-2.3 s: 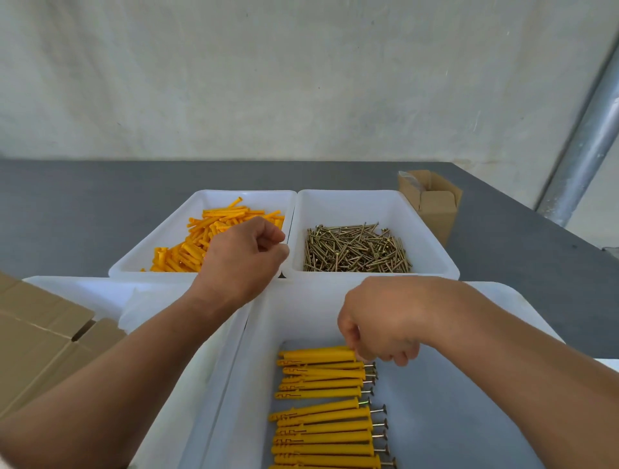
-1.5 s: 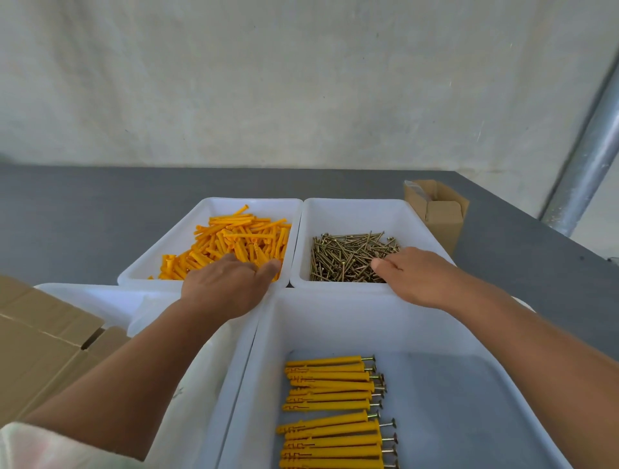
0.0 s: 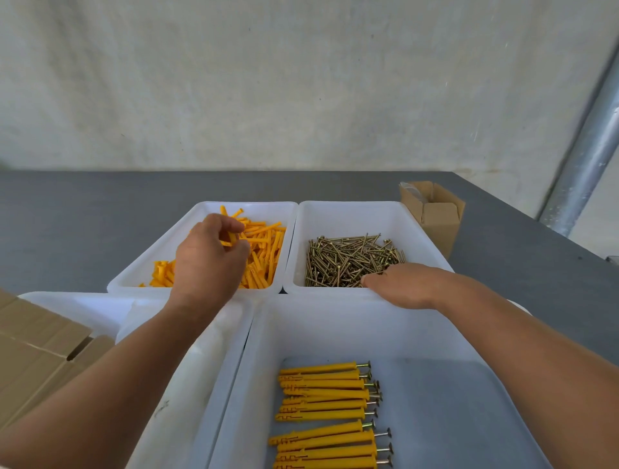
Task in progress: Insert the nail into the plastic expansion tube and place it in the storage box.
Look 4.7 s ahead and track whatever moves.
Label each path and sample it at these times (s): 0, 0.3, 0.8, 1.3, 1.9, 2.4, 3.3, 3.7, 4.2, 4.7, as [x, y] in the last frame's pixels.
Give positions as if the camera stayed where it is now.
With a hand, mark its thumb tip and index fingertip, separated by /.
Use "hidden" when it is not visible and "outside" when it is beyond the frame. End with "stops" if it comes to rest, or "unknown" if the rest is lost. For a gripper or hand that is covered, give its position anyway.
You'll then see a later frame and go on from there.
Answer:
yellow expansion tube: [230, 228] [286, 252] [322, 270] [324, 272] [322, 272] [317, 275] [295, 259] [300, 262] stops
metal nail: hidden hidden hidden hidden hidden hidden [359, 239] [334, 287] [344, 300] [350, 306]
left hand: [240, 240]/[244, 229] [288, 257]/[287, 245] [319, 280]/[323, 260] [322, 282]/[323, 262] [319, 282]/[323, 252] [311, 281]/[322, 240] [287, 251]/[305, 247] [294, 251]/[299, 245] [300, 254]/[295, 232] [304, 256]/[288, 225]
right hand: [364, 272]/[380, 298] [364, 272]/[384, 300] [361, 272]/[380, 299] [366, 275]/[389, 295] [368, 274]/[391, 292] [369, 276]/[391, 291] [349, 224]/[348, 230] [329, 282]/[317, 282] [333, 293]/[325, 296] [334, 296]/[330, 299]

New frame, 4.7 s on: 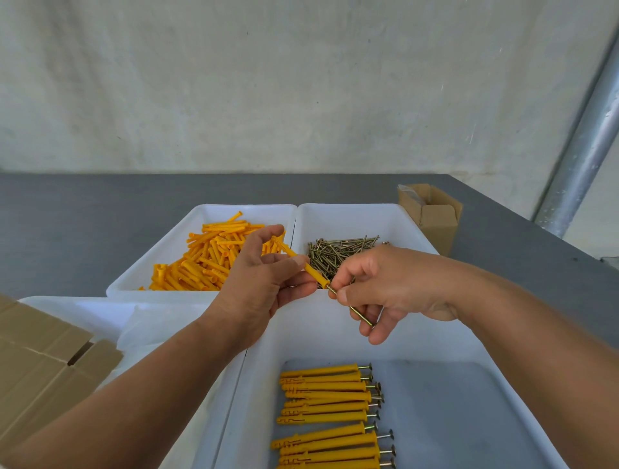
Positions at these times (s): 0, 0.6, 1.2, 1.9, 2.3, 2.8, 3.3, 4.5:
yellow expansion tube: [305, 265] [324, 278] [323, 355] [322, 371] stops
metal nail: [351, 308] [357, 310] [362, 338] [367, 368] stops
left hand: [306, 257]/[289, 227] [305, 260]/[313, 245] [298, 245]/[303, 245] [296, 244]/[305, 245] [289, 236]/[305, 245] [281, 232]/[290, 240] [276, 258]/[269, 263] [278, 263]/[259, 294]
right hand: [336, 298]/[332, 300] [331, 290]/[330, 293] [346, 349]/[343, 353] [335, 341]/[338, 355] [375, 261]/[368, 272] [367, 272]/[363, 270] [324, 275]/[317, 269] [362, 268]/[348, 255]

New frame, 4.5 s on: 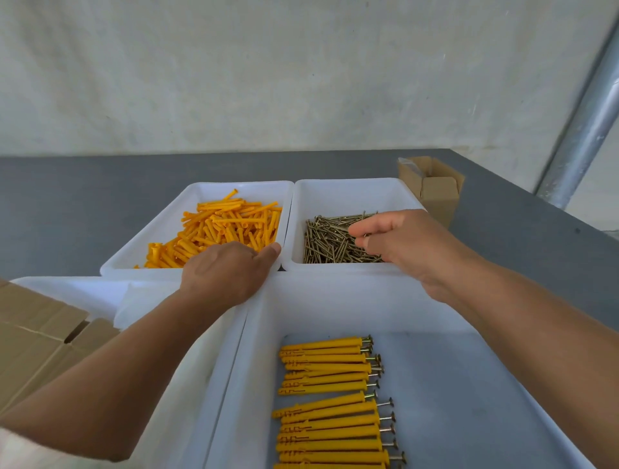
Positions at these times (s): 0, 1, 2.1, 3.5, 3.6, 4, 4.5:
yellow expansion tube: hidden [290, 247] [294, 278] [310, 289] [313, 301] [318, 343] [321, 345]
metal nail: hidden [355, 219] [352, 223] hidden hidden [364, 341] [367, 341]
left hand: [275, 238]/[256, 271] [291, 210]/[303, 206] [325, 253]/[339, 245] [326, 250]/[333, 249] [318, 237]/[326, 240] [306, 229]/[314, 236] [252, 220]/[262, 223]
right hand: [360, 241]/[346, 228] [380, 191]/[371, 196] [373, 189]/[369, 197] [342, 278]/[336, 279] [346, 291]/[340, 297] [355, 332]/[349, 339] [350, 318]/[354, 331]

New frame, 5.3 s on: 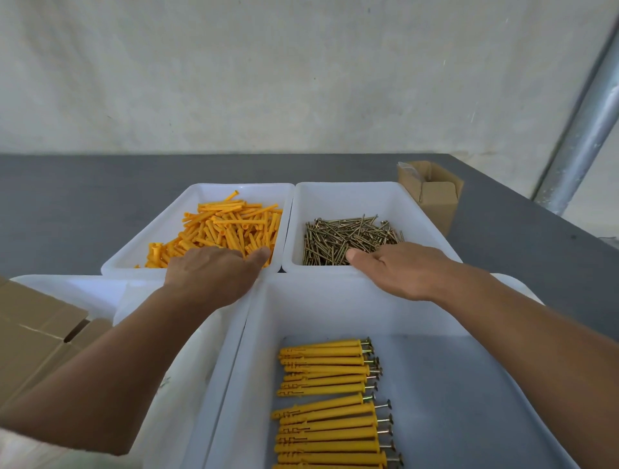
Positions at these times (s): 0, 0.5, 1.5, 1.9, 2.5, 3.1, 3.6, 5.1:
yellow expansion tube: hidden hidden hidden hidden [314, 268] [323, 288] [318, 284] [321, 334]
left hand: [266, 245]/[242, 273] [266, 247]/[235, 283] [231, 250]/[256, 246] [275, 245]/[261, 233] [331, 261]/[324, 229] [347, 287]/[353, 249] [332, 281]/[335, 261] [270, 238]/[276, 237]
right hand: [346, 246]/[350, 275] [346, 248]/[365, 283] [349, 252]/[382, 280] [354, 248]/[374, 269] [374, 183]/[362, 192] [387, 175]/[376, 187] [368, 206]/[358, 218] [352, 316]/[358, 323]

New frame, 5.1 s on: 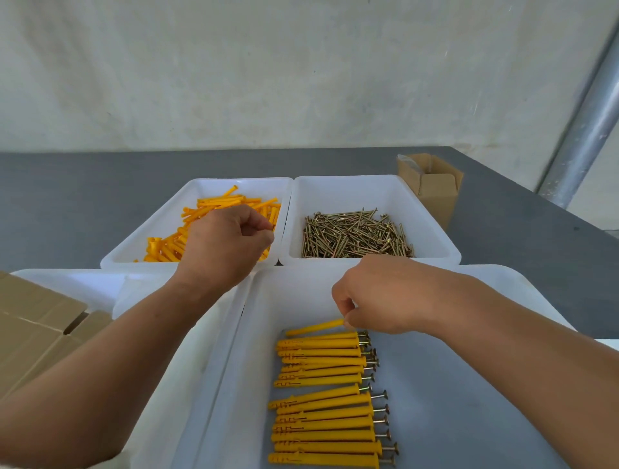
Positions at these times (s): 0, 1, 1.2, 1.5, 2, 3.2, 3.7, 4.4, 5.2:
yellow expansion tube: hidden hidden hidden hidden hidden hidden hidden [285, 220] [303, 246]
metal nail: hidden hidden hidden hidden hidden hidden hidden [338, 224] [327, 247]
left hand: [267, 232]/[272, 230] [264, 237]/[239, 260] [265, 239]/[238, 260] [264, 240]/[239, 266] [265, 239]/[238, 271] [264, 240]/[240, 270] [228, 242]/[242, 231] [295, 221]/[296, 226] [319, 245]/[327, 245]
right hand: [348, 308]/[355, 315] [361, 234]/[375, 253] [359, 237]/[379, 251] [359, 238]/[378, 264] [359, 239]/[377, 266] [360, 236]/[391, 258] [375, 232]/[355, 223] [366, 190]/[352, 182] [323, 233]/[310, 234]

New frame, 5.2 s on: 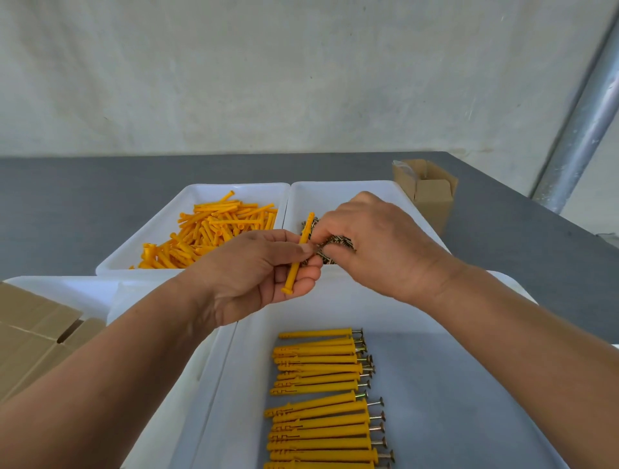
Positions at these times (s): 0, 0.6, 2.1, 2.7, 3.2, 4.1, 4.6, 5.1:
yellow expansion tube: [299, 253] [285, 250] [284, 230] [306, 253] [311, 367] [316, 389] stops
metal nail: [322, 253] [337, 222] [324, 231] hidden hidden [366, 384] stops
left hand: [315, 252]/[322, 252] [291, 233]/[289, 234] [268, 220]/[274, 221] [289, 226]/[284, 232] [254, 229]/[240, 221] [272, 247]/[260, 270] [272, 247]/[261, 268] [264, 238]/[246, 271]
right hand: [319, 240]/[306, 240] [332, 210]/[331, 174] [336, 226]/[335, 230] [321, 261]/[323, 267] [352, 364]/[354, 362] [333, 242]/[357, 262] [337, 249]/[342, 258] [336, 245]/[360, 277]

